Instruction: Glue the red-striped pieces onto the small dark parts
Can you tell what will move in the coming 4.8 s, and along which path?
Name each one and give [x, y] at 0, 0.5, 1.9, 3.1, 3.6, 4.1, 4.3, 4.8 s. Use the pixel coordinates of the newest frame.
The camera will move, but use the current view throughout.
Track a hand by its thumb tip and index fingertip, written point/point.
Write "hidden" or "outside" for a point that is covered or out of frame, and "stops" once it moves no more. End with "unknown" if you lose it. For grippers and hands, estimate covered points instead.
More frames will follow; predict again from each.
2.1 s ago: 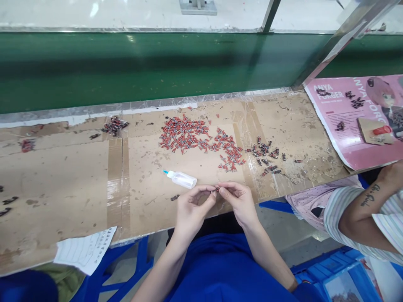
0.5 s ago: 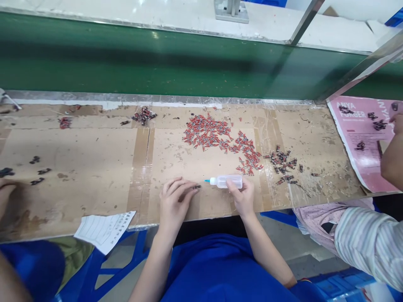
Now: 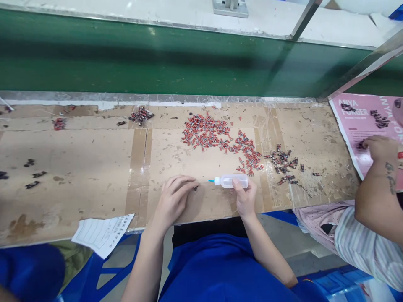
small glue bottle with teal nozzle: [232, 181] [234, 181] [228, 181] [204, 170] [201, 176] stops
small dark part: [196, 187] [205, 178] [205, 178] [186, 181] [204, 184] [217, 185] [221, 185] [222, 185]
red-striped piece: hidden hidden hidden hidden hidden [247, 174] [230, 184] [225, 185]
left hand: [189, 186]/[199, 184] [200, 178]/[205, 173] [202, 182]/[204, 173] [182, 185]/[180, 179] [200, 187]/[202, 183] [213, 189]/[216, 185] [218, 190]/[219, 184] [220, 191]/[219, 183]
right hand: [232, 177]/[230, 183] [233, 178]/[233, 185] [225, 179]/[224, 183] [202, 175]/[203, 171] [247, 175]/[245, 176] [250, 175]/[246, 175] [233, 184]/[228, 184] [228, 185]/[222, 185]

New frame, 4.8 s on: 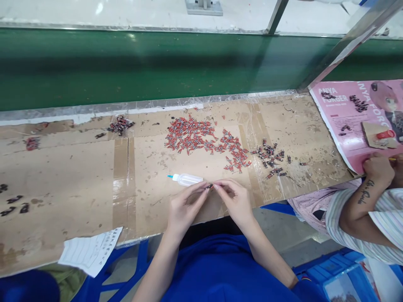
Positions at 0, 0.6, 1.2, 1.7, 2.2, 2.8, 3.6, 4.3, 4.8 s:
small glue bottle with teal nozzle: [187, 180] [187, 180] [187, 180] [187, 180] [198, 172] [240, 174] [220, 180] stops
left hand: [208, 191]/[207, 184] [211, 189]/[207, 183] [219, 192]/[210, 180] [63, 190]/[55, 185] unknown
right hand: [215, 185]/[210, 185] [215, 186]/[209, 186] [225, 184]/[218, 181] [233, 161]/[237, 151] [192, 178]/[195, 169] [236, 174]/[236, 169] [216, 177]/[216, 180] [213, 175]/[212, 180] [214, 176]/[213, 181]

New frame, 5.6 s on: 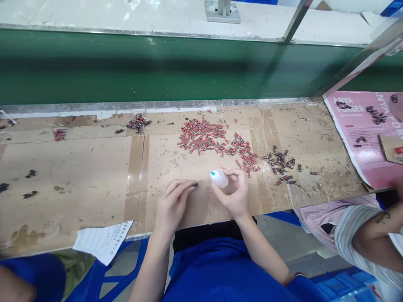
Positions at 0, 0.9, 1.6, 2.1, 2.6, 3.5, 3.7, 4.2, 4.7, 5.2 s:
small glue bottle with teal nozzle: [219, 178] [210, 178] [210, 178] [210, 178] [210, 178] [243, 184] [240, 185] [232, 189] stops
small dark part: [195, 185] [218, 195] [220, 196] [222, 196] hidden hidden hidden hidden hidden hidden
small dark part: hidden [184, 190] [184, 190] [184, 190] [184, 190] [207, 185] stops
red-striped piece: hidden [238, 184] [223, 196] [224, 196] hidden hidden hidden hidden hidden hidden
left hand: [191, 186]/[196, 185] [213, 198]/[219, 197] [220, 201]/[222, 194] [223, 198]/[220, 192] [229, 204]/[229, 201] [205, 185]/[207, 185] stops
right hand: [213, 183]/[223, 174] [240, 184]/[235, 184] [225, 196]/[220, 194] [227, 196]/[221, 194] [276, 176]/[283, 167] [236, 185]/[238, 180] [231, 186]/[234, 184] [225, 188]/[229, 192] stops

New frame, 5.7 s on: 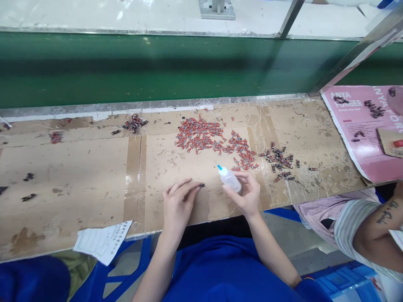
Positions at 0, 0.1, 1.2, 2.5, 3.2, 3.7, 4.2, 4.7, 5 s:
small glue bottle with teal nozzle: [229, 179] [220, 182] [202, 178] [202, 178] [202, 178] [202, 178] [232, 183] [227, 180] [225, 181]
small dark part: [201, 185] [198, 186] [203, 193] [213, 196] [265, 172] hidden hidden hidden hidden
small dark part: [180, 196] [180, 196] [180, 196] [180, 196] [180, 196] [188, 192] [194, 189] [200, 186] [202, 186]
red-striped piece: hidden hidden [225, 182] [215, 195] [266, 172] hidden hidden hidden hidden
left hand: [197, 185]/[200, 186] [193, 187]/[197, 188] [197, 194]/[204, 192] [215, 197]/[217, 194] [216, 213]/[223, 199] [173, 201]/[190, 192] [199, 183]/[198, 183] [195, 188]/[198, 187] [197, 189]/[198, 188]
right hand: [222, 186]/[230, 175] [211, 189]/[219, 175] [226, 183]/[223, 185] [220, 200]/[212, 201] [263, 176]/[266, 170] [197, 188]/[199, 171] [228, 186]/[228, 177] [224, 177]/[225, 184] [220, 179]/[222, 184]

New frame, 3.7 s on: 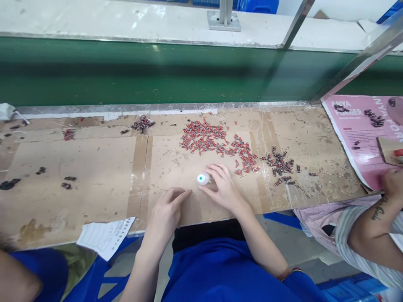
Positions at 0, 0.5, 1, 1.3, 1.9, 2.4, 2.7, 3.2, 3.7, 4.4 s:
small glue bottle with teal nozzle: [204, 179] [233, 184] [229, 182] [226, 182] [226, 182] [227, 182] [225, 178] [207, 178] stops
small dark part: [190, 192] [196, 189] [201, 187] [204, 186] [203, 186] [204, 187] [193, 189] [188, 193] [200, 196] [218, 200]
red-striped piece: hidden hidden hidden hidden hidden hidden hidden hidden [234, 174] [222, 196]
left hand: [175, 201]/[192, 192] [201, 184]/[199, 183] [197, 189]/[199, 187] [199, 189]/[200, 189] [199, 189]/[200, 189] [200, 189]/[200, 189] [189, 189]/[194, 189] [182, 195]/[189, 193] [195, 194]/[201, 195] [214, 202]/[220, 199]
right hand: [198, 189]/[201, 172] [229, 187]/[229, 179] [225, 179]/[226, 185] [222, 180]/[223, 185] [222, 179]/[222, 184] [224, 179]/[224, 184] [220, 184]/[229, 177] [214, 184]/[220, 172] [238, 174]/[237, 174] [230, 206]/[221, 205]

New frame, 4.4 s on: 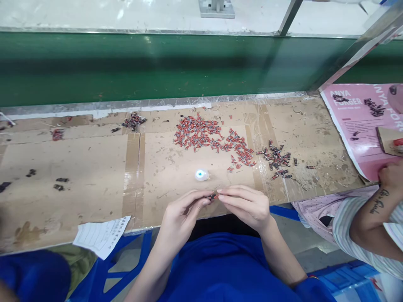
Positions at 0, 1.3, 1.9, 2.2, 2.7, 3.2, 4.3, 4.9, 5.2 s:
small glue bottle with teal nozzle: [202, 174] [202, 174] [202, 174] [202, 174] [202, 174] [202, 174] [249, 169] [241, 175] [230, 180]
small dark part: [212, 196] [218, 193] [218, 195] [216, 196] [254, 166] hidden hidden hidden hidden
small dark part: [59, 187] [59, 187] [59, 187] [59, 187] [59, 187] hidden hidden [205, 185] [206, 185]
red-striped piece: [217, 192] [221, 191] [220, 194] [218, 195] [255, 165] hidden hidden hidden hidden
left hand: [209, 198]/[215, 195] [216, 197]/[222, 193] [217, 198]/[220, 196] [215, 199]/[218, 196] [171, 201]/[165, 190] [80, 172]/[84, 172] [201, 181]/[210, 181] [204, 189]/[206, 183] [204, 186]/[207, 184]
right hand: [225, 202]/[215, 201] [219, 194]/[222, 192] [217, 197]/[223, 194] [217, 197]/[219, 195] [256, 169]/[261, 162] [205, 180]/[213, 158] [247, 174]/[250, 162] [238, 175]/[236, 171] [224, 180]/[228, 183]

